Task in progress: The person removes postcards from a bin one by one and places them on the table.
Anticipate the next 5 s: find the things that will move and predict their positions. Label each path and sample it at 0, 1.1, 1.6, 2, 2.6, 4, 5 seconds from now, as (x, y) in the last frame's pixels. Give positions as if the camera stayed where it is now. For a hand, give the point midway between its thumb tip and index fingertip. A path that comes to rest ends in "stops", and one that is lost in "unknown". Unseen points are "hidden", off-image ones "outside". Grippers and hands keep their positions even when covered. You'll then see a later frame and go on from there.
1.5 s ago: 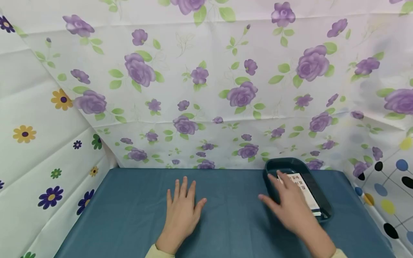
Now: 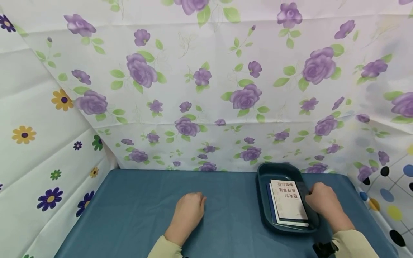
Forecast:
dark teal plastic bin: (287, 199) (278, 198) stops
white postcard with red characters: (288, 199) (282, 199) (280, 199) (277, 198) (278, 199) (237, 188) (238, 190)
left hand: (203, 199) (272, 194) (272, 198) (269, 197) (266, 193) (225, 188) (224, 192)
right hand: (307, 198) (293, 196) stops

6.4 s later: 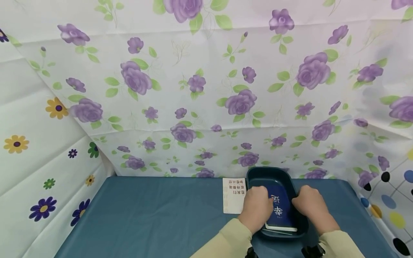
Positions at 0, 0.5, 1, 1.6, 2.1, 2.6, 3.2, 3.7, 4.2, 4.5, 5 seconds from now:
blue postcard with white characters: (277, 206) (278, 205) (279, 204) (276, 207) (276, 206) (277, 204) (271, 196) (251, 177) (227, 168) (221, 175) (218, 182)
left hand: (266, 195) (271, 202) (272, 207) (268, 206) (264, 203) (267, 203) (263, 197) (243, 179) (218, 172) (213, 177) (209, 184)

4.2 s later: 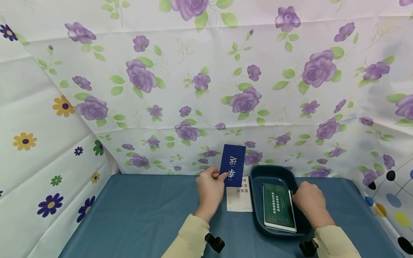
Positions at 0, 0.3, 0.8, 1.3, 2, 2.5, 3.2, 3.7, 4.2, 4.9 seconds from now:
blue postcard with white characters: (232, 166) (226, 172) (222, 180) (226, 187) (230, 192) (230, 192) (230, 191) (230, 192) (231, 192) (227, 191)
left hand: (221, 170) (216, 175) (213, 183) (216, 189) (220, 193) (219, 195) (219, 195) (221, 196) (220, 194) (244, 179)

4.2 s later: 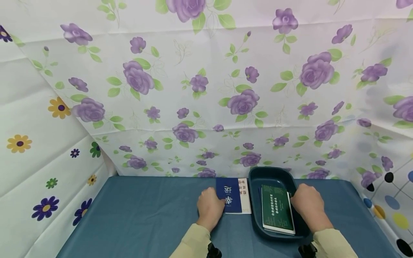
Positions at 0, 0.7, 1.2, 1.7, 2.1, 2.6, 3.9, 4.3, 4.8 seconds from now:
blue postcard with white characters: (228, 195) (219, 195) stops
green postcard with small text: (277, 208) (277, 208) (277, 208) (279, 207) (279, 207) (279, 207) (276, 202) (272, 193) (249, 175)
left hand: (218, 196) (242, 181) (266, 191) (274, 201) (272, 206) (273, 209) (265, 202) (257, 196) (236, 176)

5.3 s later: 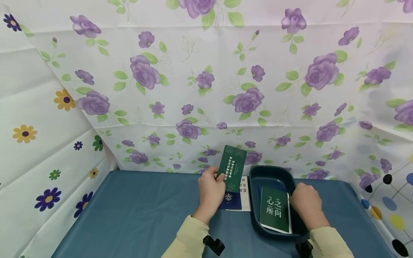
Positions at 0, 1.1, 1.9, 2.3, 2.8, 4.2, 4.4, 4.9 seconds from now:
green postcard with small text: (232, 169) (209, 175) (216, 186) (220, 188) (220, 190) stops
left hand: (220, 170) (200, 181) (207, 190) (210, 191) (209, 194) (210, 194) (213, 188) (240, 177)

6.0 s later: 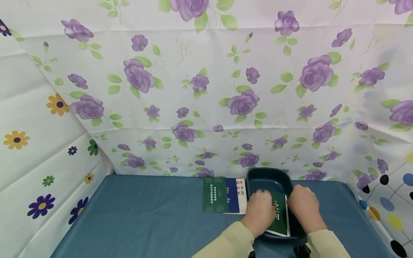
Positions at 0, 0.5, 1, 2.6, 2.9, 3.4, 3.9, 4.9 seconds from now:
green postcard with four large characters: (276, 212) (276, 212) (275, 212) (274, 203) (269, 197) (255, 183) (238, 173) (207, 182)
left hand: (266, 199) (265, 203) (269, 209) (264, 194) (259, 189) (245, 177) (227, 169) (196, 177)

